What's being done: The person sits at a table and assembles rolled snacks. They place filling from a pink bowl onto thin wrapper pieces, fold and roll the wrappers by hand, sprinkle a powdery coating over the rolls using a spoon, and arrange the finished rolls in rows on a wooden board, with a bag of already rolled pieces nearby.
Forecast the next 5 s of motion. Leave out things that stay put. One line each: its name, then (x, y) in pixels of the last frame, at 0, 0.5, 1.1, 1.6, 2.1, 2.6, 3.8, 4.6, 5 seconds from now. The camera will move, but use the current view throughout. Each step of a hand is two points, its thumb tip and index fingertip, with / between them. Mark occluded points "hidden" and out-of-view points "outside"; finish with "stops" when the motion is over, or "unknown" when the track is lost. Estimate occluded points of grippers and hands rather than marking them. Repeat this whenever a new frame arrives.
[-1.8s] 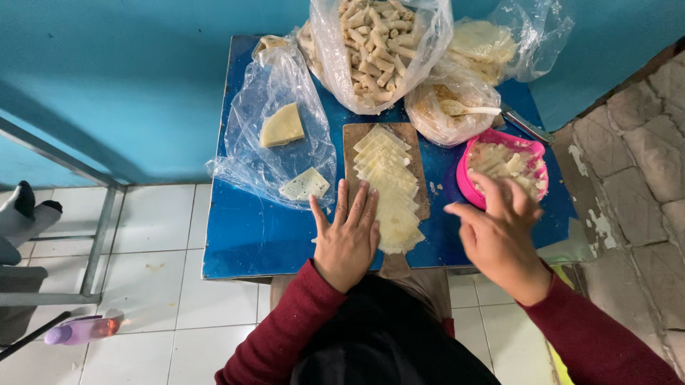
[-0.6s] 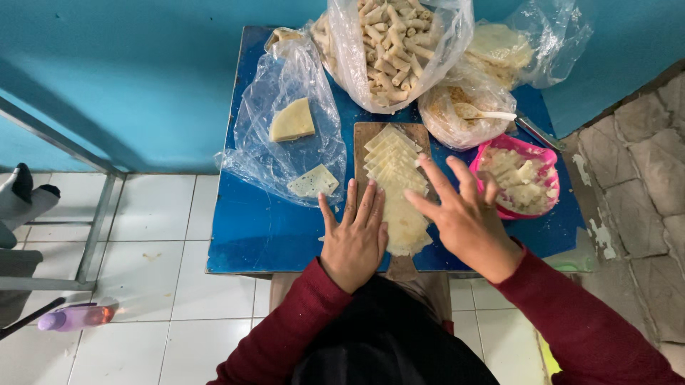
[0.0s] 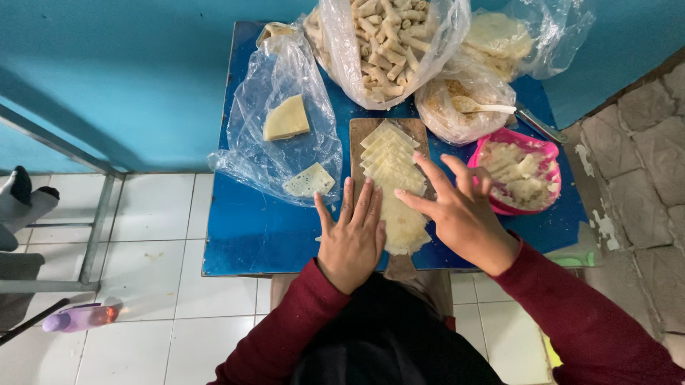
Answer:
white plastic spoon: (484, 107) (484, 107) (484, 107) (484, 107) (476, 107) (465, 91) (444, 202) (427, 221) (430, 222)
left hand: (380, 223)/(376, 187) (382, 224)/(376, 187) (380, 223)/(375, 187) (380, 222)/(374, 187) (370, 220)/(366, 185) (365, 213)/(361, 177) (378, 227)/(366, 232) (387, 230)/(383, 210) (388, 228)/(385, 204)
right hand: (443, 208)/(404, 199) (441, 248)/(415, 237) (450, 250)/(411, 247) (449, 250)/(414, 228) (482, 113)/(504, 103) (465, 64)/(460, 63) (479, 198)/(465, 195) (456, 232)/(450, 223) (456, 228)/(452, 218)

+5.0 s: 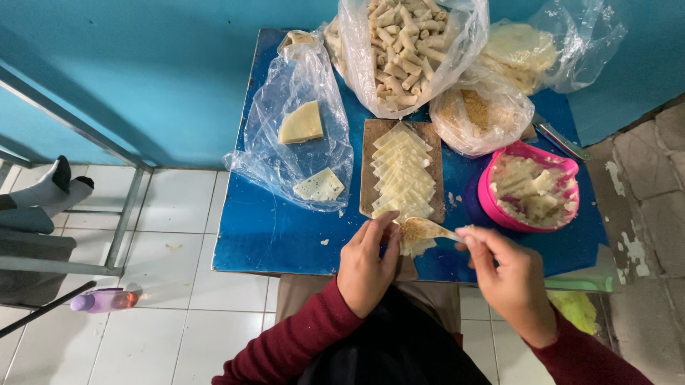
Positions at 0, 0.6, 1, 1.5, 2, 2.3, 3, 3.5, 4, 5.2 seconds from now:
white plastic spoon: (439, 232) (495, 120) stops
thin pale wrapper piece: (411, 238) (411, 235) (412, 236) (408, 240) (404, 238) (407, 234) stops
left hand: (397, 234)/(395, 211) (393, 235)/(391, 212) (397, 232)/(403, 212) (397, 241)/(401, 225) (402, 257)/(398, 232) (401, 231)/(396, 229) (396, 237)/(399, 224) (396, 223)/(388, 220) (394, 231)/(391, 223) (396, 229)/(395, 222)
right hand: (468, 239)/(464, 229) (491, 146)/(501, 117) (430, 244)/(439, 236) (418, 243)/(418, 233) (416, 241)/(415, 234) (414, 237)/(418, 233) (411, 238)/(407, 231) (408, 224)/(412, 223) (413, 228)/(403, 220) (413, 233)/(410, 226)

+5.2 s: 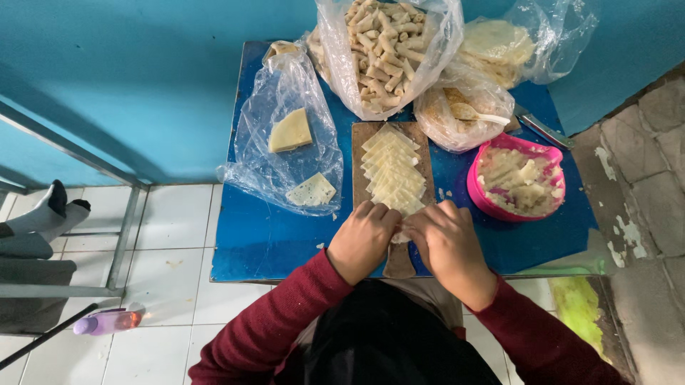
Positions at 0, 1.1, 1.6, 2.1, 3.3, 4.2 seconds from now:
white plastic spoon: (479, 115) (479, 115) (479, 115) (479, 115) (475, 134) (457, 115)
thin pale wrapper piece: (401, 229) (401, 218) (399, 213) (408, 209) (401, 204) hidden
left hand: (393, 229)/(392, 223) (392, 217)/(395, 213) (391, 229)/(392, 203) (410, 218)/(415, 192) (395, 216)/(395, 202) (367, 87)/(349, 46)
right hand: (411, 232)/(407, 226) (415, 218)/(405, 210) (410, 214)/(411, 203) (423, 214)/(412, 216) (490, 160)/(497, 151) (465, 119)/(463, 118)

